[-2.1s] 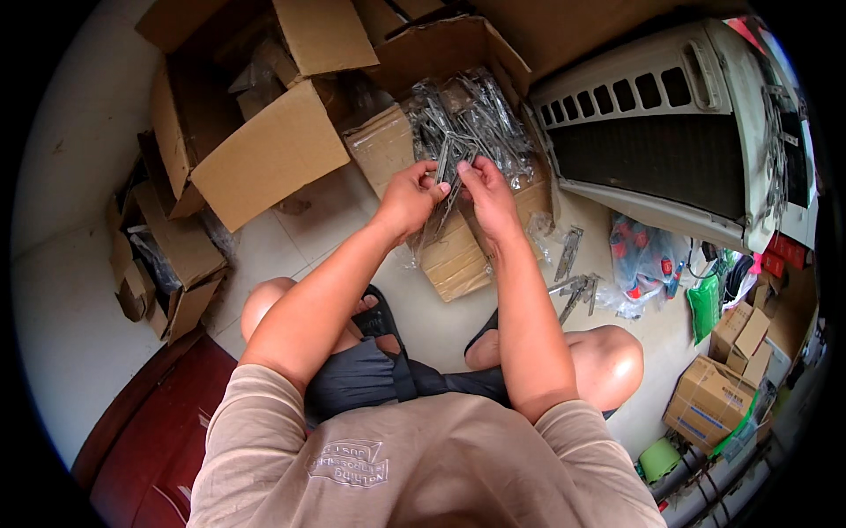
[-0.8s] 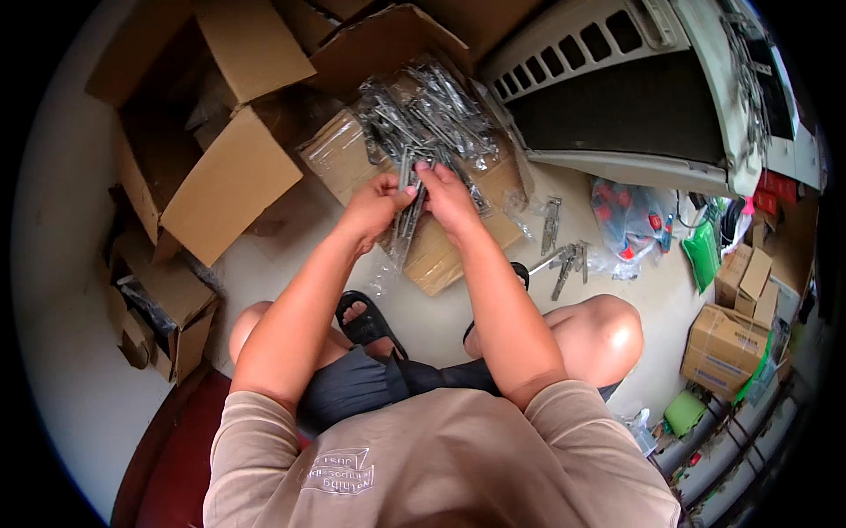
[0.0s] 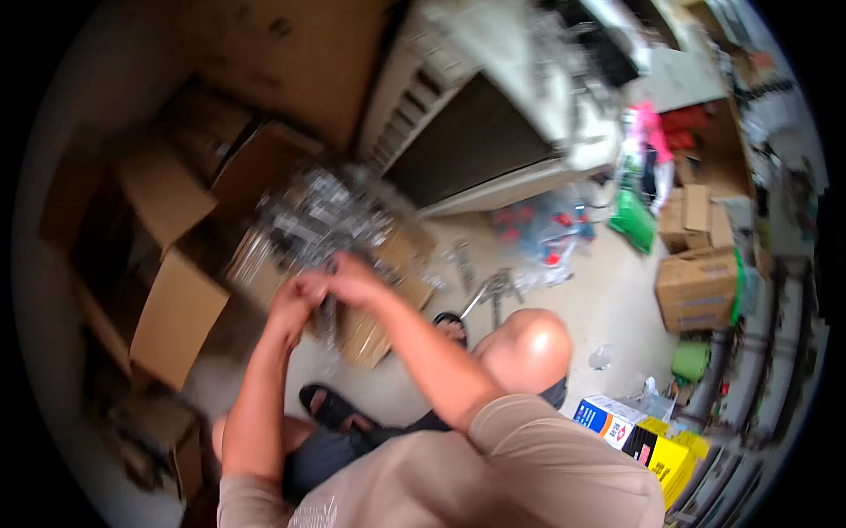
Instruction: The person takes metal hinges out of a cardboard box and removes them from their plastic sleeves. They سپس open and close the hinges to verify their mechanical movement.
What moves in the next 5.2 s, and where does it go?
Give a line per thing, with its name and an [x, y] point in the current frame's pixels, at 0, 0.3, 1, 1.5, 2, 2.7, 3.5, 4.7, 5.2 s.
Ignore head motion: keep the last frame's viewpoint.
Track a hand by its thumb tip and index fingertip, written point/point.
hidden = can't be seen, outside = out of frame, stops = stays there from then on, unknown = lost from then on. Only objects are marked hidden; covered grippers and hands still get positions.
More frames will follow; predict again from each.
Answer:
bunch of metal hinges: [324, 306] [325, 295] [322, 272] [320, 272] [325, 288] [328, 289] [316, 267] [300, 273] [309, 263]
left hand: [332, 289]/[330, 281] [314, 263]/[321, 264] [310, 262]/[312, 270] [312, 261]/[312, 257] [315, 257]/[328, 259] [329, 268]/[328, 260] [298, 252]/[307, 257] [275, 248]/[284, 246] [307, 254]/[292, 239]
right hand: [320, 270]/[328, 268] [316, 260]/[329, 264] [313, 257]/[312, 247] [313, 260]/[314, 258] [329, 245]/[317, 244] [314, 247]/[318, 243] [312, 255]/[311, 241] [316, 288]/[321, 286] [345, 302]/[337, 287]

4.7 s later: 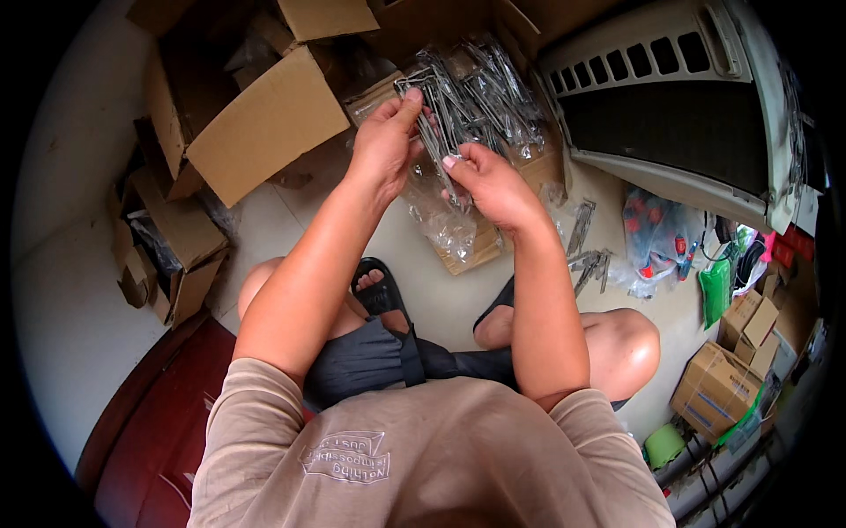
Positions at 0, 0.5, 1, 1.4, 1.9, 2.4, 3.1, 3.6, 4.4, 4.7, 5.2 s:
bunch of metal hinges: [432, 136] [450, 130] [441, 117] [464, 135] [481, 139] [488, 137] [479, 127] [482, 125] [518, 182] [508, 187] [511, 191]
left hand: [418, 98]/[427, 101] [454, 119]/[436, 98] [435, 101]/[416, 91] [474, 135]/[463, 113] [493, 170]/[475, 130] [500, 175]/[479, 131] [490, 159]/[490, 123] [496, 154]/[499, 120] [518, 199]/[518, 187] [501, 155]/[505, 170] [504, 153]/[515, 174]
right hand: [445, 160]/[445, 162] [474, 189]/[467, 170] [484, 200]/[484, 179] [481, 183]/[481, 195] [494, 186]/[503, 206] [500, 192]/[510, 204] [497, 187]/[513, 193] [505, 180]/[520, 183] [537, 157]/[543, 150] [517, 175]/[526, 171] [529, 171]/[536, 183]

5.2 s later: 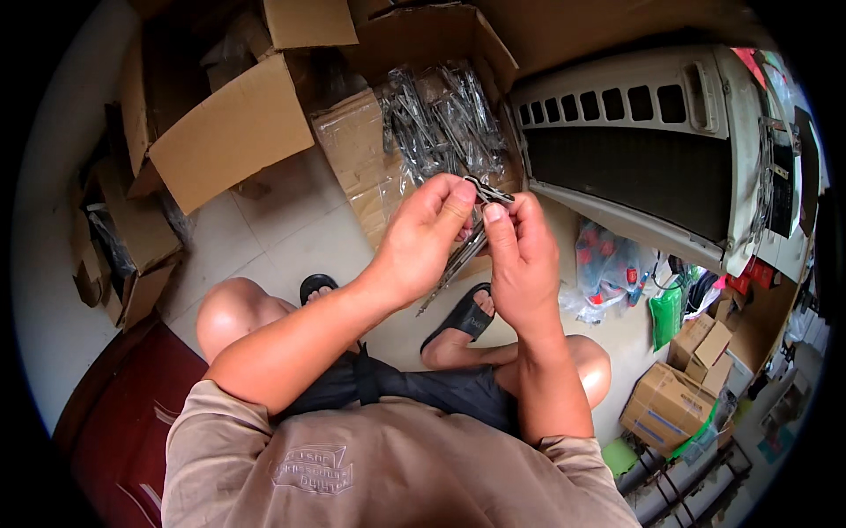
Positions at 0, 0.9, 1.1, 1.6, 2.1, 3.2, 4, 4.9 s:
bunch of metal hinges: [471, 227] [469, 216] [470, 221] [468, 226] [464, 222] [440, 239] [445, 216] [438, 182]
left hand: [468, 190]/[476, 209] [482, 230]/[474, 191] [488, 252]/[472, 187] [476, 258]/[468, 196] [473, 248]/[458, 198] [462, 211]/[468, 212] [433, 180]/[455, 181] [426, 158]/[436, 153]
right hand: [491, 210]/[496, 221] [492, 220]/[486, 215] [499, 218]/[492, 209] [480, 234]/[481, 219] [479, 221]/[470, 219] [487, 205]/[468, 203] [489, 206]/[483, 194] [443, 240]/[448, 228]

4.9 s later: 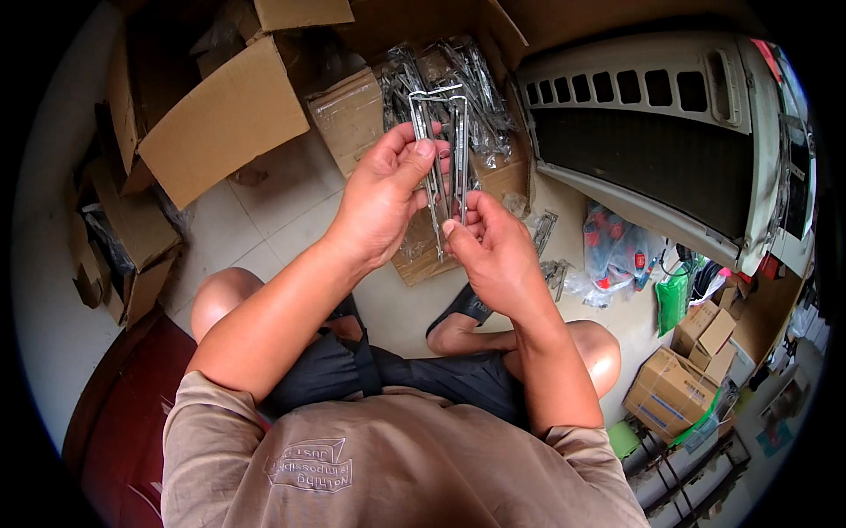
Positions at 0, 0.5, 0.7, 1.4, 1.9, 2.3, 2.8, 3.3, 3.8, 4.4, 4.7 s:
bunch of metal hinges: [443, 165] [440, 169] [442, 172] [447, 175] [465, 169] [468, 175] [459, 158] [448, 169] [440, 163] [417, 170] [429, 184]
left hand: [430, 141]/[441, 134] [433, 146]/[435, 136] [433, 149]/[434, 139] [441, 155]/[432, 139] [449, 160]/[444, 124] [457, 171]/[454, 125] [458, 175]/[439, 108] [455, 176]/[456, 140] [455, 183]/[456, 133] [409, 127]/[455, 133] [422, 143]/[470, 133]
right hand: [449, 227]/[454, 213] [451, 230]/[457, 218] [453, 231]/[460, 219] [456, 228]/[464, 218] [465, 217]/[456, 209] [473, 214]/[459, 196] [477, 213]/[479, 196] [484, 210]/[482, 203] [504, 215]/[506, 204] [442, 261]/[430, 237] [463, 220]/[478, 196]

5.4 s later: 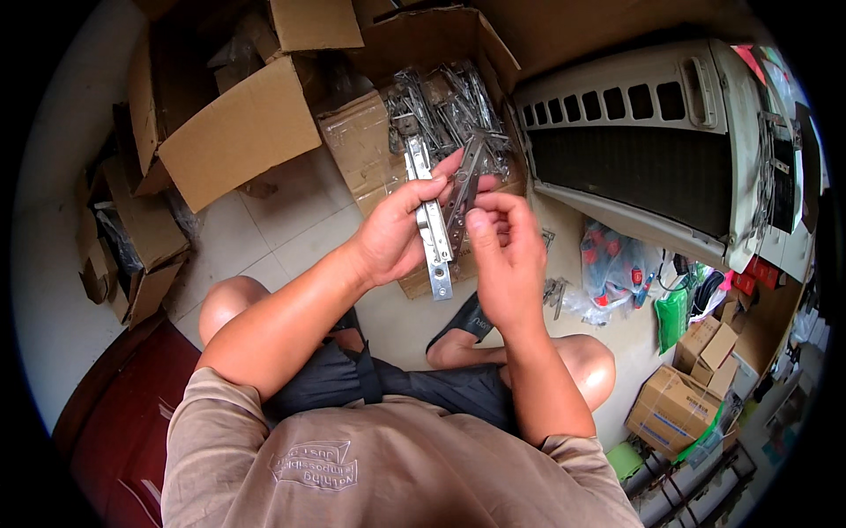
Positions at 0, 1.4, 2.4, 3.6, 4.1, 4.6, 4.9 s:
bunch of metal hinges: [440, 205] [443, 199] [461, 187] [468, 188] [459, 183] [476, 180] [486, 177]
left hand: [440, 177]/[471, 156] [458, 203]/[449, 179] [443, 174]/[458, 155] [466, 205]/[466, 164] [453, 212]/[451, 175] [406, 152]/[421, 176] [399, 170]/[398, 176]
right hand: [466, 219]/[476, 209] [472, 227]/[491, 234] [478, 208]/[473, 217] [470, 218]/[473, 196] [472, 218]/[469, 197] [492, 214]/[492, 190] [499, 210]/[494, 192]

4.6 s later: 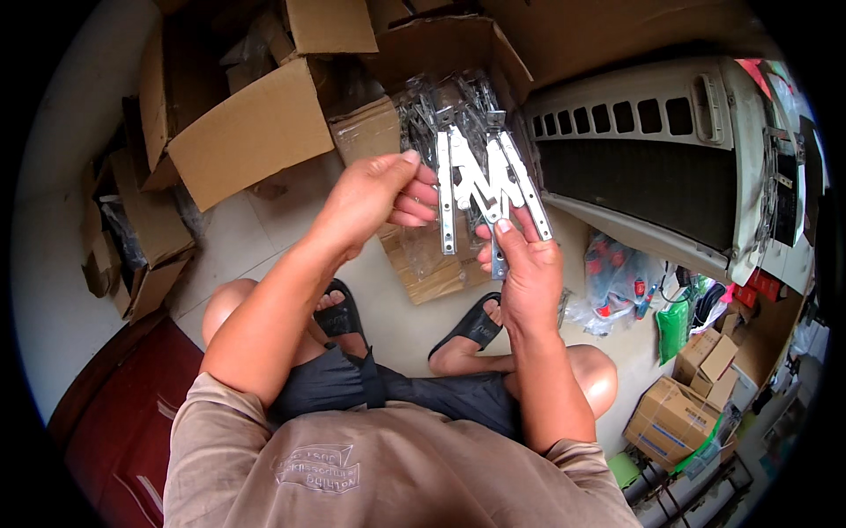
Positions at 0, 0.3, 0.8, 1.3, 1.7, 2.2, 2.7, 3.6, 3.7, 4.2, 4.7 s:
bunch of metal hinges: [485, 189] [495, 187] [454, 212] [421, 215] [421, 218] [421, 215] [403, 213] [406, 220] [408, 222] [406, 221] [415, 229]
left hand: [417, 160]/[431, 184] [409, 177]/[407, 183] [435, 163]/[462, 164] [429, 178]/[435, 165] [432, 187]/[437, 171] [431, 196]/[440, 170] [413, 183]/[426, 174] [425, 204]/[436, 167] [425, 206]/[435, 168] [422, 207]/[433, 164] [426, 212]/[441, 170]
right hand: [501, 223]/[500, 199] [508, 219]/[503, 201] [465, 249]/[460, 229] [459, 244]/[425, 229] [452, 244]/[417, 229] [443, 244]/[417, 223] [427, 246]/[401, 225] [421, 249]/[408, 232] [420, 251]/[409, 235] [418, 249]/[406, 245] [407, 265]/[395, 268]

